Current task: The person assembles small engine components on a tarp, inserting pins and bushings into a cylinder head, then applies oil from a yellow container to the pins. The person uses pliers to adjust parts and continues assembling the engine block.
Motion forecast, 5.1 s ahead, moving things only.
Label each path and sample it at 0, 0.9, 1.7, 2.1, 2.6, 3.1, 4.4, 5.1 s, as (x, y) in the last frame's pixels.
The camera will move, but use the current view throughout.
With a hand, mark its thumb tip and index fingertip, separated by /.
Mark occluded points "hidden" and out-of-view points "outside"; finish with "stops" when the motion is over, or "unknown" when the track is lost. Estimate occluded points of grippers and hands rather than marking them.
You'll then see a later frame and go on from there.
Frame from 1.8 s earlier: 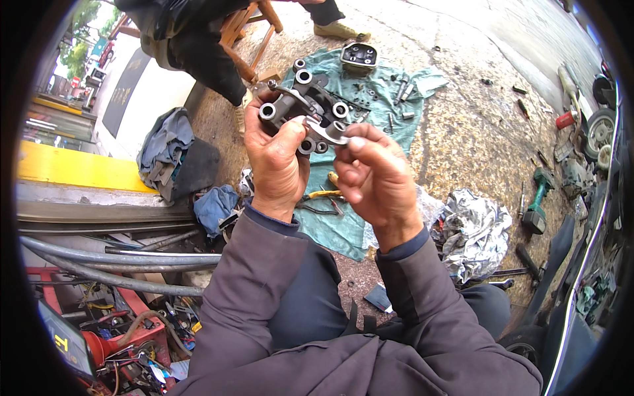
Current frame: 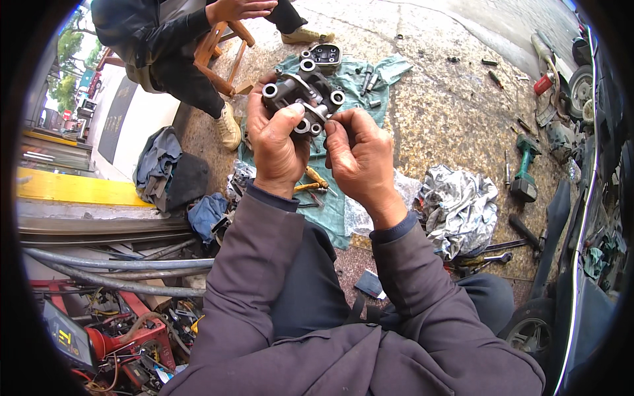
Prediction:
metal rocker arm holder assembly: (302, 97) (302, 103) (247, 130) (221, 146) (205, 157) (181, 184) (161, 245) (174, 249)
steel rocker shaft pin: hidden hidden (359, 112) (359, 112) (359, 112) (333, 109) (199, 215) (220, 221)
left hand: (295, 109)/(281, 74) (300, 106)/(298, 85) (243, 136)/(240, 114) (217, 148)/(215, 127) (202, 160)/(196, 142) (179, 192)/(168, 165) (160, 267)/(148, 215) (175, 272)/(156, 212)
right hand: (325, 130)/(331, 131) (328, 116)/(334, 103) (261, 146)/(266, 133) (361, 128)/(364, 130) (369, 119)/(377, 119) (339, 89)/(340, 92) (201, 197)/(203, 187) (218, 221)/(220, 218)

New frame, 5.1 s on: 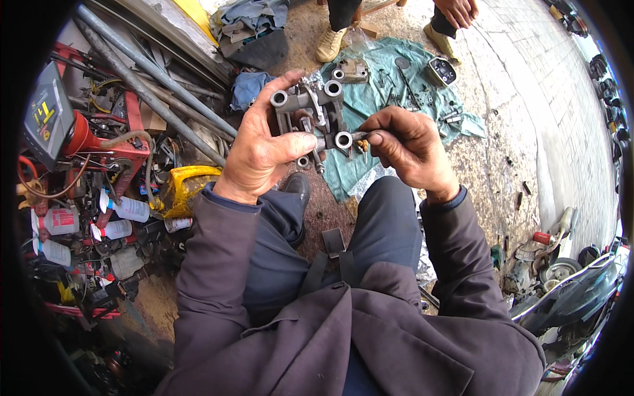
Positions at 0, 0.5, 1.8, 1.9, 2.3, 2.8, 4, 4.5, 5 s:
metal rocker arm holder assembly: (310, 119) (313, 134) (354, 174) (325, 150) (372, 156) (385, 185) hidden hidden hidden
steel rocker shaft pin: (363, 136) (370, 149) hidden hidden hidden hidden hidden (366, 178) (353, 160)
left hand: (309, 140)/(306, 76) (330, 152)/(324, 89) (360, 180)/(357, 142) (336, 162)/(330, 120) (371, 160)/(362, 143) (388, 191)/(382, 173) (380, 179)/(371, 175) (362, 184)/(347, 193) (370, 182)/(357, 185)
right hand: (368, 137)/(365, 134) (373, 149)/(370, 152) (403, 180)/(411, 193) (424, 160)/(425, 176) (452, 159)/(444, 174) (446, 209)/(437, 220) (386, 169)/(383, 182) (372, 173)/(378, 187) (380, 168)/(383, 182)

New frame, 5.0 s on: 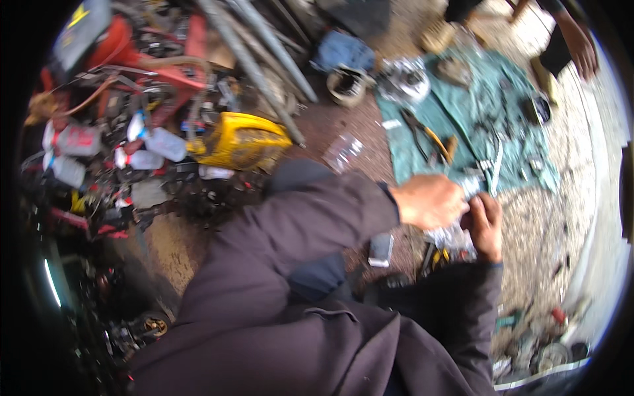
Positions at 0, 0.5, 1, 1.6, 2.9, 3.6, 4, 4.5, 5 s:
steel rocker shaft pin: (455, 178) (450, 150) (337, 87) (391, 142) (394, 159) hidden hidden hidden hidden
grey oil bottle with yellow label: (81, 25) (81, 25) hidden hidden (318, 135) stops
red funnel with ribbed hose: (117, 46) (117, 46) (117, 46) (117, 46) (203, 2) (256, 74) (261, 103) (235, 57) (153, 15)
left hand: (460, 209)/(443, 205) (305, 89)/(299, 93) unknown
right hand: (473, 196)/(468, 212) (469, 136)/(455, 138) (350, 56)/(359, 86) (404, 112)/(397, 132) (394, 127)/(398, 140) (383, 131)/(385, 147) (359, 146)/(363, 161) (277, 137)/(291, 142) (166, 84)/(178, 62)

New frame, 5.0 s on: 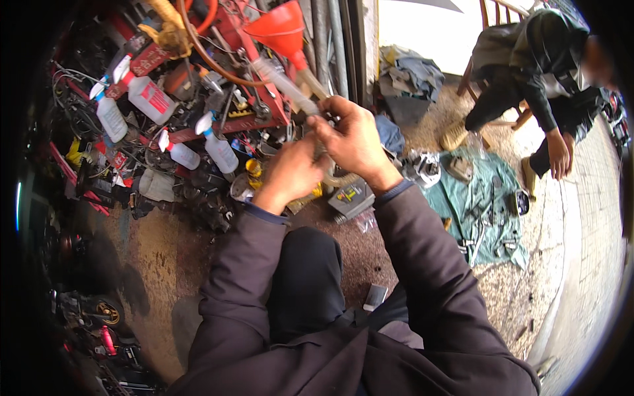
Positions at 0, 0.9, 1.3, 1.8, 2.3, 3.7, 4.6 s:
dirty yellow oil jug: (297, 193) (289, 177) (284, 176) (284, 175) (274, 207) (279, 249) (352, 206)
red funnel with ribbed hose: (287, 42) (284, 49) (286, 38) (280, 42) (291, 44) hidden (386, 173)
left hand: (326, 155)/(319, 141) (284, 165)/(279, 164) (306, 161)/(308, 165) (306, 155)/(306, 158) (265, 214)/(259, 203) (266, 262)/(259, 252) (336, 201)/(349, 189)
right hand: (312, 121)/(323, 110) (322, 146)/(325, 139) (320, 144)/(323, 138) (324, 153)/(326, 145) (335, 162)/(336, 153) (375, 242)/(371, 242) (473, 260)/(472, 257)

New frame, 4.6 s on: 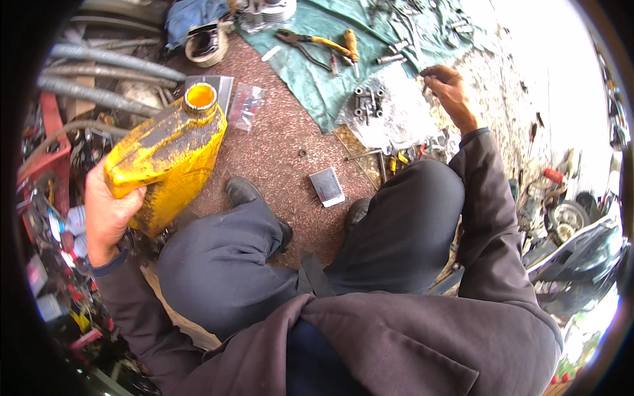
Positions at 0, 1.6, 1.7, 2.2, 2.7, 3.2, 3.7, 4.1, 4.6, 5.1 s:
steel rocker shaft pin: (425, 85) (433, 151) (430, 150) (412, 126) (399, 111) (389, 100) (401, 97) (380, 99) (379, 98) (384, 99)
dirty yellow oil jug: (170, 158) (252, 57) (255, 61) (329, 85) (373, 104) (323, 91) (282, 75) (257, 69) stops
right hand: (425, 77)/(420, 73) (432, 167)/(432, 149) (430, 165)/(430, 147) (393, 137)/(399, 126) (403, 111)/(399, 105) (409, 99)/(404, 103) (424, 96)/(419, 101) (394, 96)/(394, 100) (392, 95)/(396, 100) (397, 96)/(400, 99)

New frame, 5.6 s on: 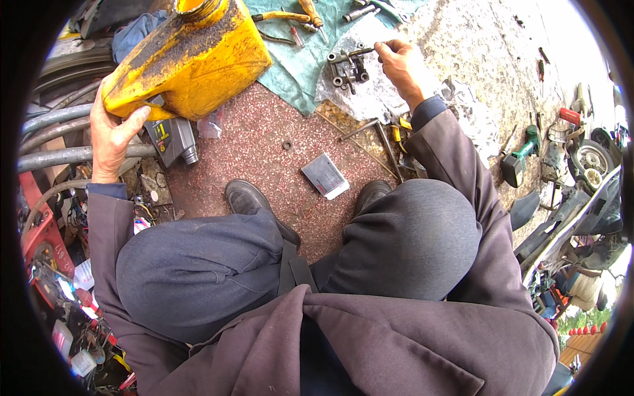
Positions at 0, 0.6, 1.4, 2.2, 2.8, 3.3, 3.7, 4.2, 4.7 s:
steel rocker shaft pin: (363, 51) (364, 8) hidden hidden hidden (315, 9) (246, 5) outside (360, 38)
dirty yellow oil jug: (190, 59) (197, 57) (254, 14) hidden outside (238, 32) (198, 49) (190, 55) (193, 53)
left hand: (143, 109)/(130, 70) (152, 104)/(144, 70) (148, 58)/outside unknown
right hand: (375, 44)/(378, 51) outside/(391, 9) (371, 48)/(372, 32) (325, 33)/(344, 11) (373, 16)/(365, 11) outside/(331, 8) outside outside (378, 27)/(379, 36)

